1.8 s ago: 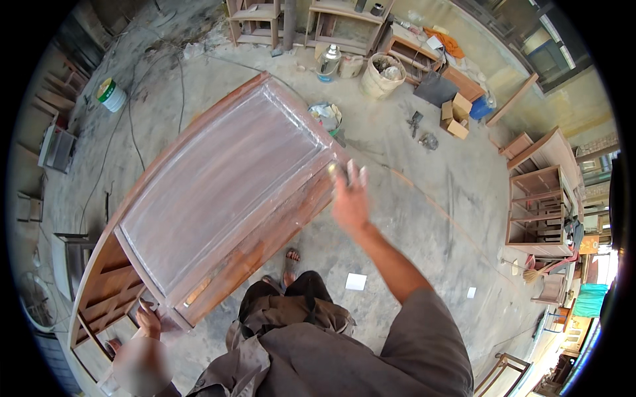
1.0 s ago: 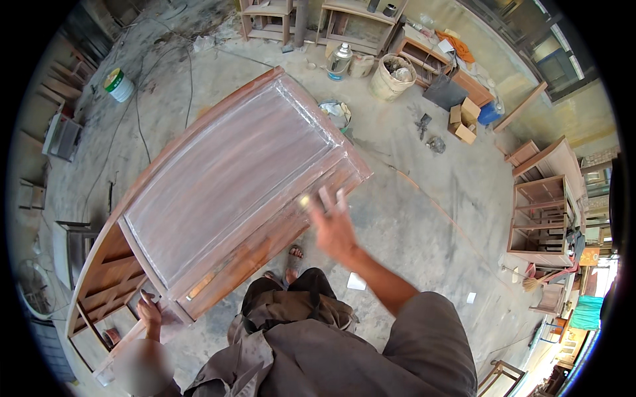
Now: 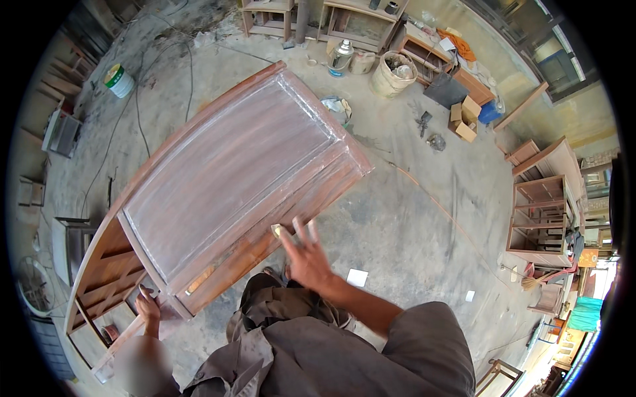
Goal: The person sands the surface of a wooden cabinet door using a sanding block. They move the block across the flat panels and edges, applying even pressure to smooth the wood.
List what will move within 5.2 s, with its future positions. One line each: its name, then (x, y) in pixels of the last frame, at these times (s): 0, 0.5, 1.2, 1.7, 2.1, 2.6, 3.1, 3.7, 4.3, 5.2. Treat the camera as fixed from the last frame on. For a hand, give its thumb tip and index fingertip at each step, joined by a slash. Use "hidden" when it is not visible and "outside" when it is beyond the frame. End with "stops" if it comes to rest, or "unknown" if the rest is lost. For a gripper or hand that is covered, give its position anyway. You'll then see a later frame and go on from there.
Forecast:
pale folded sandpaper: (278, 232) (352, 178) (326, 196) (340, 184) (317, 187) (307, 196) (287, 212) (284, 211) (255, 231) (197, 284)
orange-handled scraper: (201, 280) (201, 280) (201, 280) (201, 280) (201, 280) (201, 280) (201, 280) (210, 275) (163, 324) (150, 332)
left hand: (141, 284)/(152, 293) (141, 286)/(150, 293) (140, 284)/(152, 293) (140, 283)/(153, 294) (141, 285)/(151, 292) (147, 284)/(155, 290) (196, 284)/(187, 274) (215, 288)/(208, 281) (167, 327)/(161, 321) (154, 340)/(147, 333)
right hand: (300, 243)/(288, 222) (329, 226)/(321, 200) (346, 206)/(341, 181) (352, 201)/(353, 175) (322, 209)/(322, 183) (326, 196)/(299, 196) (313, 199)/(281, 209) (303, 197)/(274, 216) (275, 222)/(248, 235) (216, 275)/(191, 284)

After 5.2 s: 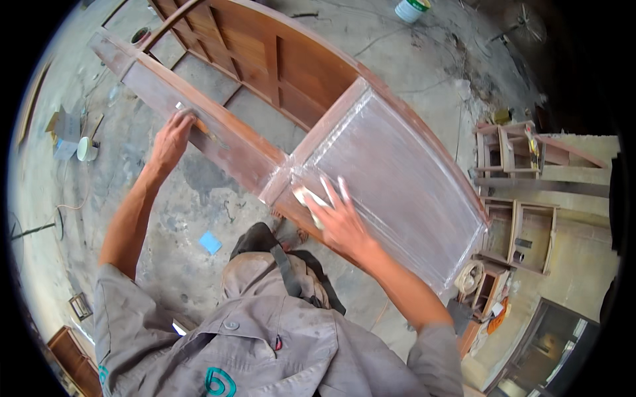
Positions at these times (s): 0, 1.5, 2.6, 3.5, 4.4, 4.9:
pale folded sandpaper: (306, 198) (374, 282) (361, 297) (287, 227) (282, 205) (273, 216)
left hand: (186, 128)/(194, 117) (364, 287)/(369, 280) (361, 289)/(367, 281) (281, 234)/(298, 207) (266, 216)/(286, 186) (265, 225)/(280, 196)
right hand: (324, 220)/(308, 195) (373, 301)/(389, 273) (380, 297)/(375, 288) (365, 270)/(358, 270) (360, 288)/(353, 284) (354, 294)/(348, 289)

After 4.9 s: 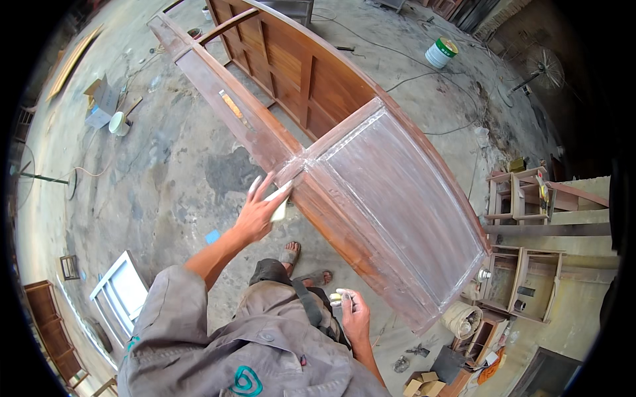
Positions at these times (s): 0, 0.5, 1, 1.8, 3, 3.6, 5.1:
pale folded sandpaper: (280, 203) (301, 224) (303, 227) (306, 223) (307, 200) (306, 208) (322, 240)
left hand: (271, 212)/(291, 186) (292, 231)/(310, 205) (295, 235)/(305, 208) (297, 234)/(307, 207) (309, 213)/(312, 187) (298, 218)/(309, 191) (314, 248)/(332, 229)
right hand: (345, 296)/(339, 291) (356, 306)/(351, 298) (376, 313)/(371, 308) (375, 310)/(370, 305) (375, 311)/(370, 307) (376, 307)/(371, 303) (361, 308)/(356, 302)

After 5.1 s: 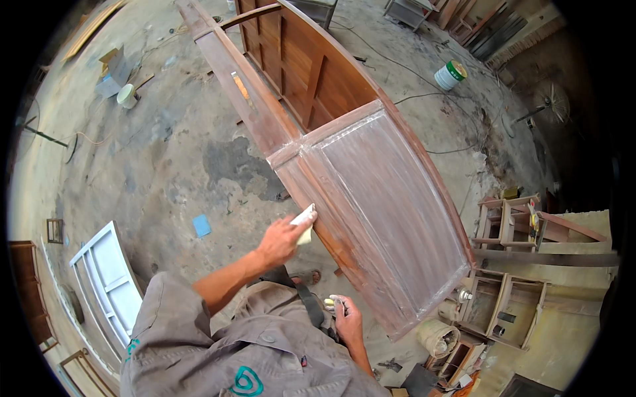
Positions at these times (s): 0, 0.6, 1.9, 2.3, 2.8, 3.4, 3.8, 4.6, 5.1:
pale folded sandpaper: (305, 227) (301, 223) (338, 251) (332, 238) (317, 232) (322, 256) (333, 276) (351, 290) (309, 219)
left hand: (297, 235)/(317, 217) (294, 237)/(303, 216) (330, 260)/(344, 242) (325, 246)/(337, 225) (312, 244)/(318, 224) (321, 278)/(336, 258) (326, 285)/(342, 266) (340, 294)/(357, 279) (303, 232)/(312, 212)
right hand: (336, 303)/(332, 297) (348, 310)/(343, 305) (351, 314)/(347, 307) stops

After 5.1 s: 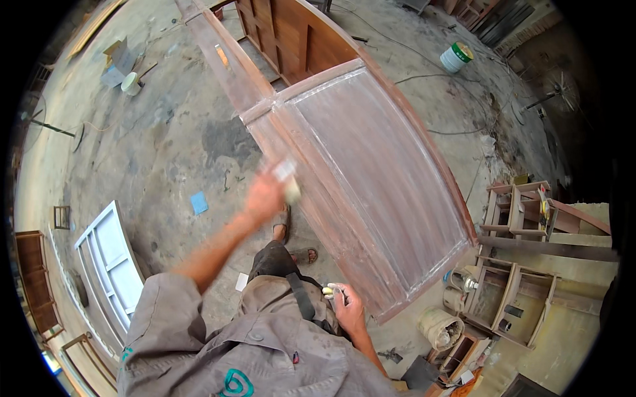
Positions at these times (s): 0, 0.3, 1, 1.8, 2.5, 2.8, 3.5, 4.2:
pale folded sandpaper: (289, 182) (311, 221) (278, 140) (294, 223) (342, 254) (358, 275) (296, 274) (362, 307)
left hand: (283, 195)/(292, 174) (300, 223)/(316, 204) (270, 151)/(279, 127) (283, 228)/(309, 215) (334, 282)/(349, 258) (344, 272)/(373, 248) (310, 263)/(302, 266) (333, 137)/(351, 124)
right hand: (335, 293)/(331, 285) (334, 293)/(330, 287) (335, 296)/(332, 289) (331, 297)/(327, 290) (358, 303)/(367, 288) (361, 289)/(368, 277) (282, 276)/(327, 271) (354, 314)/(382, 308)

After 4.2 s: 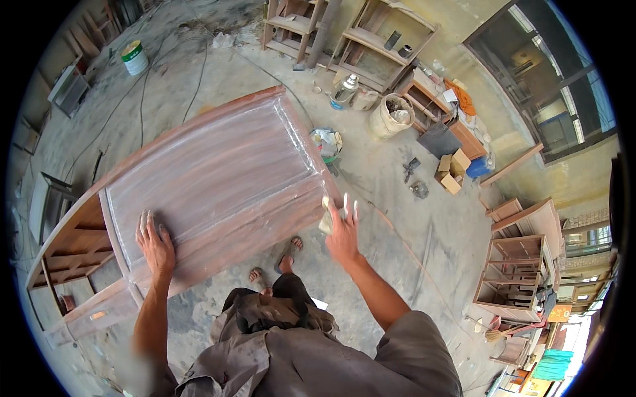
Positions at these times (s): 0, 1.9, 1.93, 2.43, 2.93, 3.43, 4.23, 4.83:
pale folded sandpaper: (326, 218) (306, 234) (298, 240) (323, 217) (285, 249) (318, 206) (265, 245) (285, 240)
right hand: (334, 226)/(330, 199) (311, 243)/(315, 214) (310, 244)/(313, 215) (315, 233)/(319, 205) (299, 251)/(295, 222) (319, 214)/(321, 191) (278, 239)/(279, 216) (294, 234)/(297, 211)

